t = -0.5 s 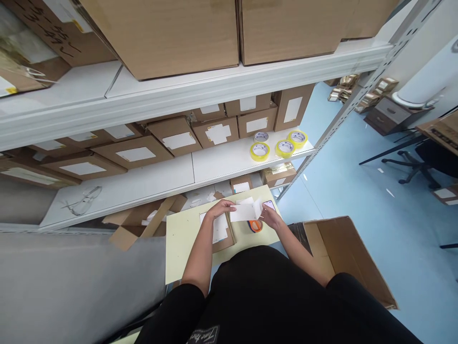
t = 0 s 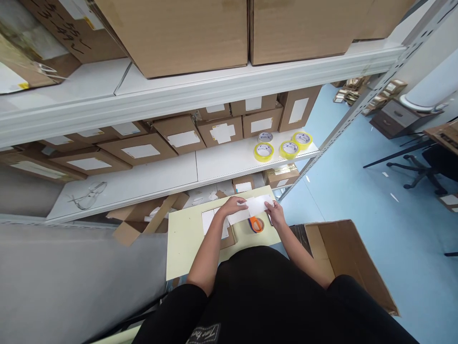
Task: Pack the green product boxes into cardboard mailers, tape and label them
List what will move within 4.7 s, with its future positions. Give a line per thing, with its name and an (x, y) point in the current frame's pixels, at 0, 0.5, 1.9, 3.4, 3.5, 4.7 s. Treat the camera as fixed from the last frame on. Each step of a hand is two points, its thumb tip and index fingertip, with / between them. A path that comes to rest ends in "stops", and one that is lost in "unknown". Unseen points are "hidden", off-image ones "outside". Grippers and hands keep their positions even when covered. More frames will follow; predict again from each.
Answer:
strip of white labels: (241, 211) (241, 208) (254, 201) stops
single white label: hidden (272, 200) (226, 214) (227, 242) (224, 241) (100, 287)
left hand: (248, 208)/(248, 206) (243, 201)/(242, 202) (228, 222)/(230, 218) (224, 241)/(228, 239) (221, 242)/(225, 241) (89, 294)/(104, 287)
right hand: (266, 202)/(269, 204) (275, 202)/(277, 202) (246, 225)/(245, 224) (229, 238)/(233, 240) (223, 240)/(229, 240) (137, 233)/(141, 228)

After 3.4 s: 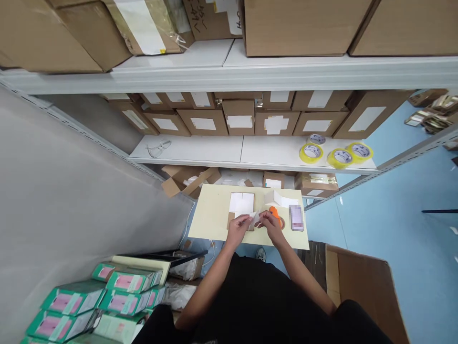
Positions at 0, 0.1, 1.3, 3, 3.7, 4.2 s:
single white label: (254, 220) (251, 218) (150, 215) (235, 221) (240, 213) (221, 211)
left hand: (252, 218)/(254, 219) (249, 218)/(251, 219) (143, 216)/(152, 217) (228, 224)/(226, 225) (239, 221)/(236, 210) (220, 214)/(216, 208)
right hand: (258, 217)/(260, 221) (253, 217)/(256, 220) (179, 187)/(182, 185) (237, 226)/(241, 220) (243, 244)/(242, 229) (247, 228)/(251, 225)

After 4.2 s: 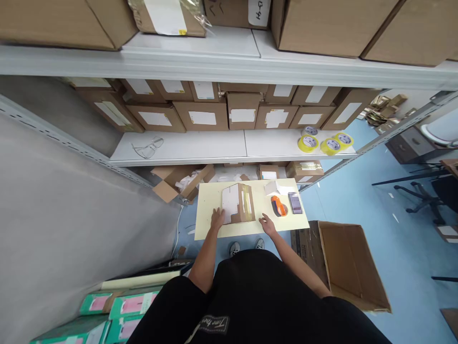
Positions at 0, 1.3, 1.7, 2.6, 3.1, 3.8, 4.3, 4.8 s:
small labelled cardboard mailer: (237, 204) (325, 231) (335, 228) (326, 241) stops
orange and blue tape dispenser: (279, 206) (279, 206) (279, 206) (279, 206) (277, 203) (275, 211) (282, 204) (288, 194)
left hand: (229, 210)/(222, 205) (344, 229)/(343, 222) (366, 217)/(359, 207) (306, 191)/(303, 185) (246, 200)/(243, 196) (258, 221)/(256, 222) (269, 206)/(268, 205) (293, 184)/(291, 184)
right hand: (259, 218)/(260, 215) (348, 244)/(343, 247) (365, 241)/(364, 242) (319, 200)/(319, 193) (276, 203)/(279, 195) (271, 212)/(275, 210) (285, 204)/(284, 206) (291, 203)/(292, 194)

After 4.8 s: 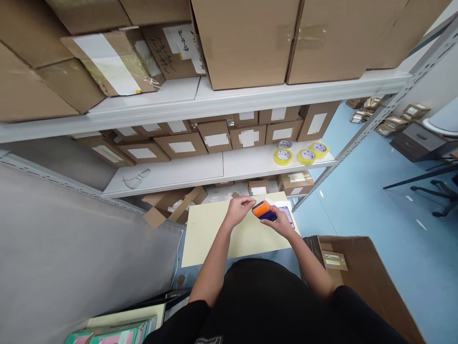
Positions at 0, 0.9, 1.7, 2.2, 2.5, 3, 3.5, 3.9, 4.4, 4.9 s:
orange and blue tape dispenser: (264, 211) (246, 206) (252, 166) stops
left hand: (255, 201)/(256, 202) (228, 189)/(233, 192) (203, 207)/(197, 192) (202, 223)/(205, 214) (200, 235)/(199, 225) (153, 341)/(143, 334) outside outside outside outside
right hand: (261, 221)/(264, 211) (239, 215)/(245, 207) (249, 171)/(252, 167) (240, 174)/(240, 163) (219, 198)/(216, 189) (172, 280)/(168, 271) outside outside outside outside

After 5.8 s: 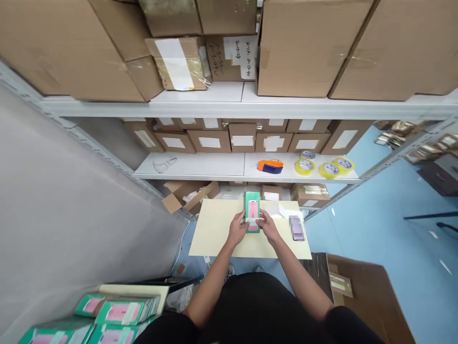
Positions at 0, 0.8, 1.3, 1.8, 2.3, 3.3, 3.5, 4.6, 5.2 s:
green product box: (253, 212) (234, 207) (231, 210) (234, 213) (228, 220) (231, 221) (230, 221) hidden (218, 216)
pale blue tumbler with metal lid: hidden hidden hidden hidden hidden hidden (231, 223) (229, 217) (229, 211)
left hand: (248, 222)/(246, 208) (227, 215)/(232, 202) (229, 218)/(231, 205) (233, 225)/(228, 209) (224, 224)/(230, 214) (228, 221)/(232, 215) (225, 224)/(231, 215) unknown
right hand: (256, 221)/(255, 209) (237, 214)/(241, 207) (234, 216)/(237, 208) (232, 221)/(241, 211) (229, 227)/(233, 215) (234, 226)/(236, 217) (234, 225)/(236, 216) (227, 220)/(234, 215) (232, 200)/(241, 199)

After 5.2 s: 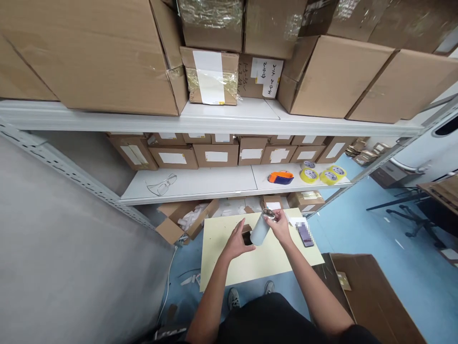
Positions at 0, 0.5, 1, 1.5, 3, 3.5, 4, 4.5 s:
pale blue tumbler with metal lid: (262, 228) (245, 223) (258, 219) (259, 222) (250, 229) (250, 230) (251, 240) (247, 242)
left hand: (254, 248)/(246, 219) (251, 226)/(245, 213) (262, 215)/(252, 200) (264, 217)/(251, 198) (253, 230)/(249, 214) (252, 234)/(249, 219) (252, 247)/(255, 236) (246, 240)/(243, 235)
right hand: (265, 216)/(271, 214) (252, 243)/(250, 218) (257, 240)/(265, 214) (258, 245)/(268, 215) (253, 245)/(255, 232) (257, 236)/(256, 242) (259, 238)/(258, 245) unknown

